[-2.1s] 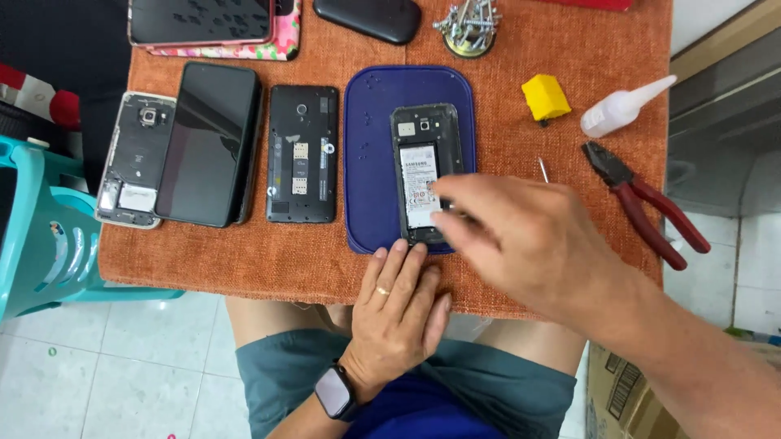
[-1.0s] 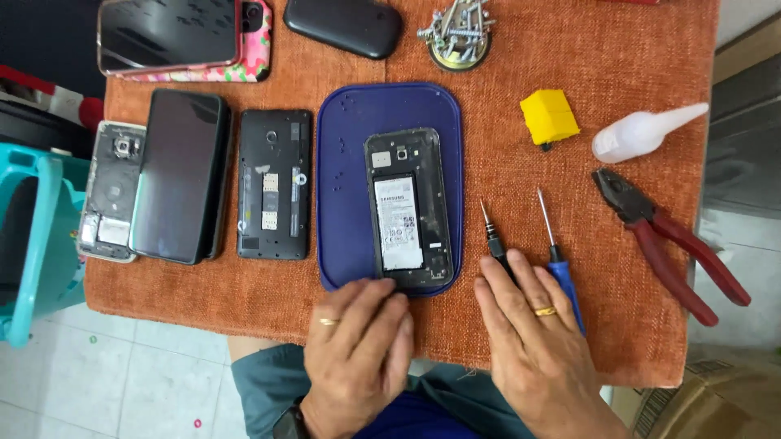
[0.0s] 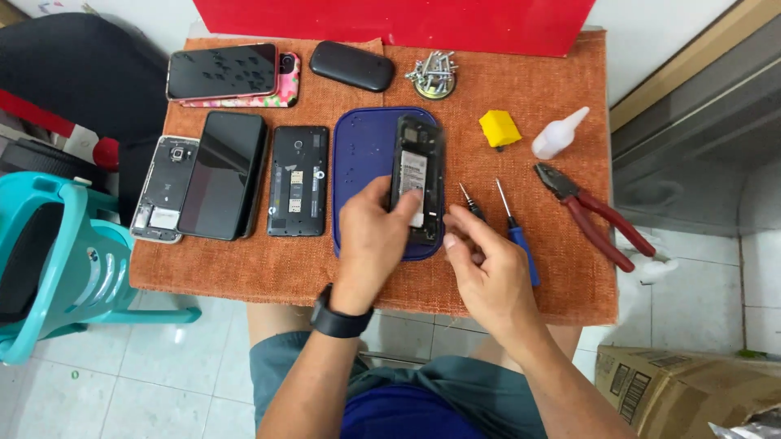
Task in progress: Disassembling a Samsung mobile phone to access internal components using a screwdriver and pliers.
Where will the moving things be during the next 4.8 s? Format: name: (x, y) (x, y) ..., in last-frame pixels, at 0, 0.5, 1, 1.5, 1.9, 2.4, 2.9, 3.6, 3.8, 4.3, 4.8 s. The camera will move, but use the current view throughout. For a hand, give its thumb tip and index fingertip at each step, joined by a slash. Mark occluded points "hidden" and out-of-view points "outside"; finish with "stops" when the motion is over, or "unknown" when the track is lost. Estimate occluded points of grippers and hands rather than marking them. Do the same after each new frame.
black Samsung phone with exposed battery: (417, 180) (431, 126) (443, 127) (436, 141) (441, 153) (426, 148) (426, 149) (433, 156) (441, 156) (439, 143) (421, 146)
left hand: (421, 197)/(407, 182) (416, 156)/(422, 145) (426, 170)/(426, 149) (418, 186)/(421, 168) (420, 209)/(421, 190) (408, 192)/(416, 172) (408, 196)/(415, 174) (415, 178)/(427, 173) (421, 182)/(432, 161) (442, 240)/(433, 225) (431, 229)/(428, 225)
right hand: (452, 239)/(451, 207) (473, 222)/(464, 185) (482, 222)/(473, 183) (470, 249)/(479, 195) (462, 254)/(476, 198) (460, 252)/(469, 194) (458, 246)/(465, 199) (470, 240)/(465, 195) (468, 253)/(475, 198) (463, 239)/(482, 199) (448, 239)/(463, 202)

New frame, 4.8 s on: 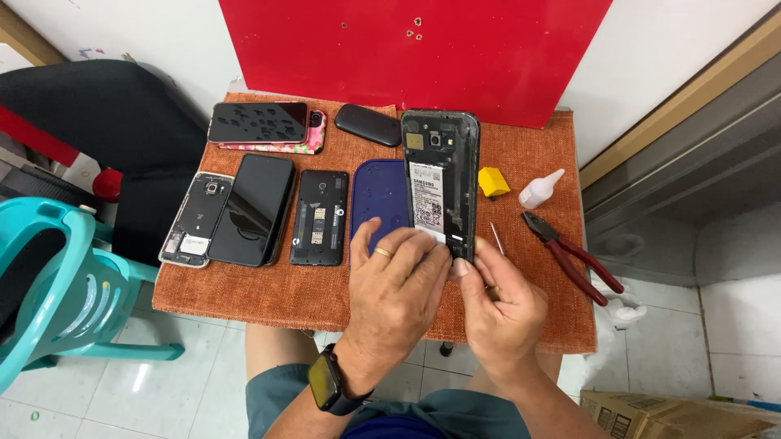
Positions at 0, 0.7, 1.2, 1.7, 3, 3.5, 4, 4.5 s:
black Samsung phone with exposed battery: (441, 189) (443, 186) (441, 190) (396, 214) (426, 257) (381, 204) (406, 206) (408, 239)
left hand: (449, 255)/(447, 251) (454, 252)/(447, 250) (402, 241)/(397, 224) (414, 244)/(416, 259) (442, 261)/(436, 240) (387, 216)/(398, 206) (408, 218)/(411, 250) (413, 241)/(413, 264)
right hand: (459, 265)/(471, 235) (458, 260)/(470, 230) (460, 261)/(458, 232) (453, 273)/(461, 269) (438, 261)/(435, 264) (447, 266)/(465, 237) (495, 262)/(502, 256) (515, 278)/(526, 259)

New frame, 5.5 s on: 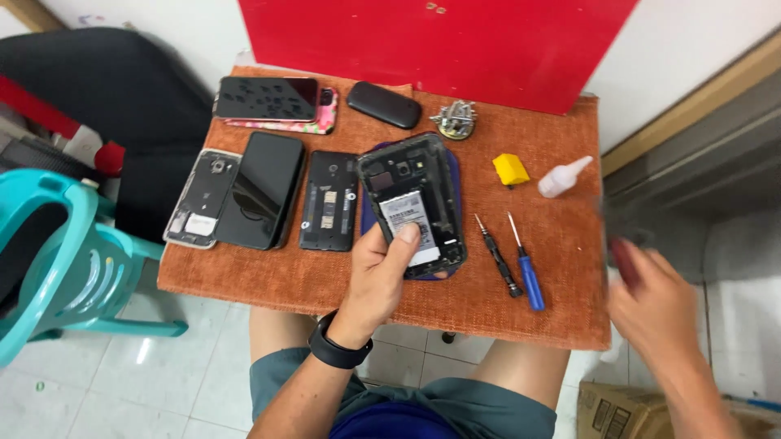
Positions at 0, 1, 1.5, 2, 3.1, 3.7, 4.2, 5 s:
black Samsung phone with exposed battery: (412, 206) (406, 236) (416, 246) (417, 250) (401, 243) (403, 238) (396, 227) (402, 226)
black precision screwdriver: (498, 257) (498, 257) (498, 257) (498, 257) (498, 257) (498, 257) (498, 257) (525, 271)
red-handled pliers: (621, 254) (472, 348) (478, 344) (476, 341) (473, 337) (468, 335) (587, 270) (568, 259)
left hand: (416, 230)/(431, 215) (422, 258)/(435, 253) (430, 265)/(438, 247) (434, 266)/(441, 245) (424, 259)/(434, 242) (420, 254)/(426, 243) (398, 245)/(406, 237) (393, 233)/(401, 231)
right hand: (614, 282)/(608, 249) (469, 381)/(427, 355) (477, 393)/(428, 357) (476, 402)/(428, 357) (476, 396)/(426, 350) (470, 395)/(425, 352) (579, 283)/(590, 275) (520, 271)/(504, 248)

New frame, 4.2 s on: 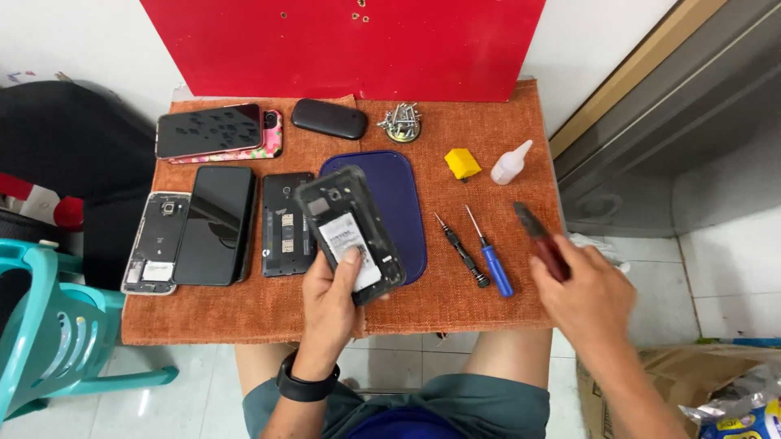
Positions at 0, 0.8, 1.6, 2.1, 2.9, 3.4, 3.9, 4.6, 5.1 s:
black Samsung phone with exposed battery: (350, 235) (355, 234) (337, 238) (333, 238) (341, 237) (341, 237) (345, 238) (356, 229) (380, 232)
black precision screwdriver: (463, 252) (474, 259) (449, 301) (423, 318) (430, 287) (431, 294) (432, 289) (442, 267) (443, 264)
red-handled pliers: (544, 245) (526, 237) stops
left hand: (354, 253)/(363, 243) (347, 242)/(356, 238) (332, 259)/(338, 234) (331, 262)/(336, 237) (338, 256)/(347, 237) (338, 257)/(348, 238) (343, 259)/(352, 238) (365, 255)/(372, 256) (385, 255)/(385, 246)
right hand: (539, 259)/(548, 249) (478, 258)/(460, 237) (436, 293)/(423, 278) (397, 297)/(399, 288) (412, 284)/(402, 280) (414, 285)/(405, 279) (414, 283)/(405, 279) (413, 265)/(408, 259) (415, 259)/(408, 251)

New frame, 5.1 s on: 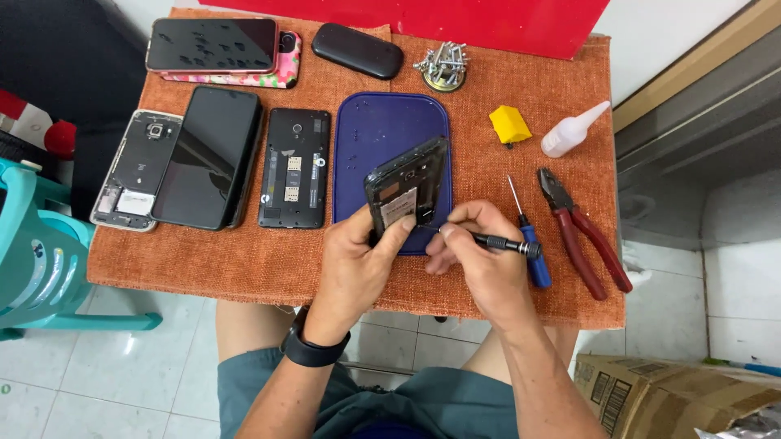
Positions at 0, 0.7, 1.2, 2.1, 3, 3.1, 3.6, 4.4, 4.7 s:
black Samsung phone with exposed battery: (408, 191) (411, 194) (425, 207) (382, 198) (325, 188) (327, 188) (337, 189) (343, 190) (356, 189)
black precision screwdriver: (483, 240) (485, 245) (485, 249) (487, 256) (469, 256) (470, 255) (493, 245) (479, 246) (476, 250)
left hand: (410, 221)/(412, 210) (410, 224)/(413, 202) (417, 232)/(422, 214) (393, 227)/(394, 213) (346, 221)/(343, 207) (346, 223)/(343, 209) (341, 210)/(349, 207) (344, 208)/(358, 210) (355, 212)/(368, 209)
right hand: (445, 231)/(436, 221) (446, 226)/(446, 232) (446, 231)/(446, 238) (443, 238)/(449, 234) (433, 242)/(428, 247) (433, 240)/(429, 245) (456, 232)/(456, 228) (441, 233)/(447, 222) (437, 236)/(437, 222)

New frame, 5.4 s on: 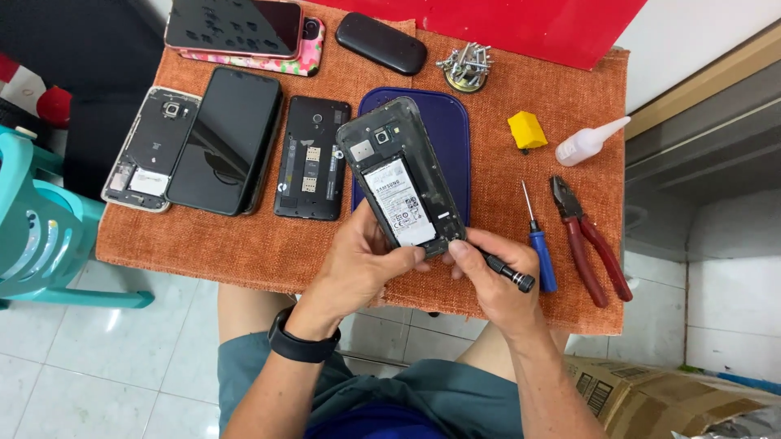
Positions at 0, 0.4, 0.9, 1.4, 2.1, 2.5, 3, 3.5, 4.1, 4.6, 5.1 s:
black Samsung phone with exposed battery: (402, 180) (404, 184) (403, 187) (413, 186) (426, 201) (439, 204) (439, 204) (436, 217) (448, 220) (453, 221) (442, 236)
black precision screwdriver: (491, 260) (493, 261) (493, 261) (499, 258) (497, 260) (503, 251) (516, 209) (515, 189) (525, 175) (517, 155) (500, 163)
left hand: (423, 255)/(418, 213) (424, 261)/(420, 215) (433, 256)/(420, 216) (435, 254)/(424, 218) (459, 225)/(438, 221) (471, 219)/(451, 213) (471, 222)/(452, 216) (451, 239)/(443, 220) (460, 242)/(450, 233) (464, 244)/(454, 230) (452, 262)/(438, 254)
right hand: (454, 243)/(447, 234) (452, 250)/(454, 233) (452, 253)/(452, 242) (460, 245)/(452, 239) (459, 245)/(456, 238) (468, 233)/(463, 229) (474, 184)/(465, 189) (477, 167)/(462, 183) (491, 146)/(476, 174) (471, 145)/(465, 149) (453, 161)/(448, 168)

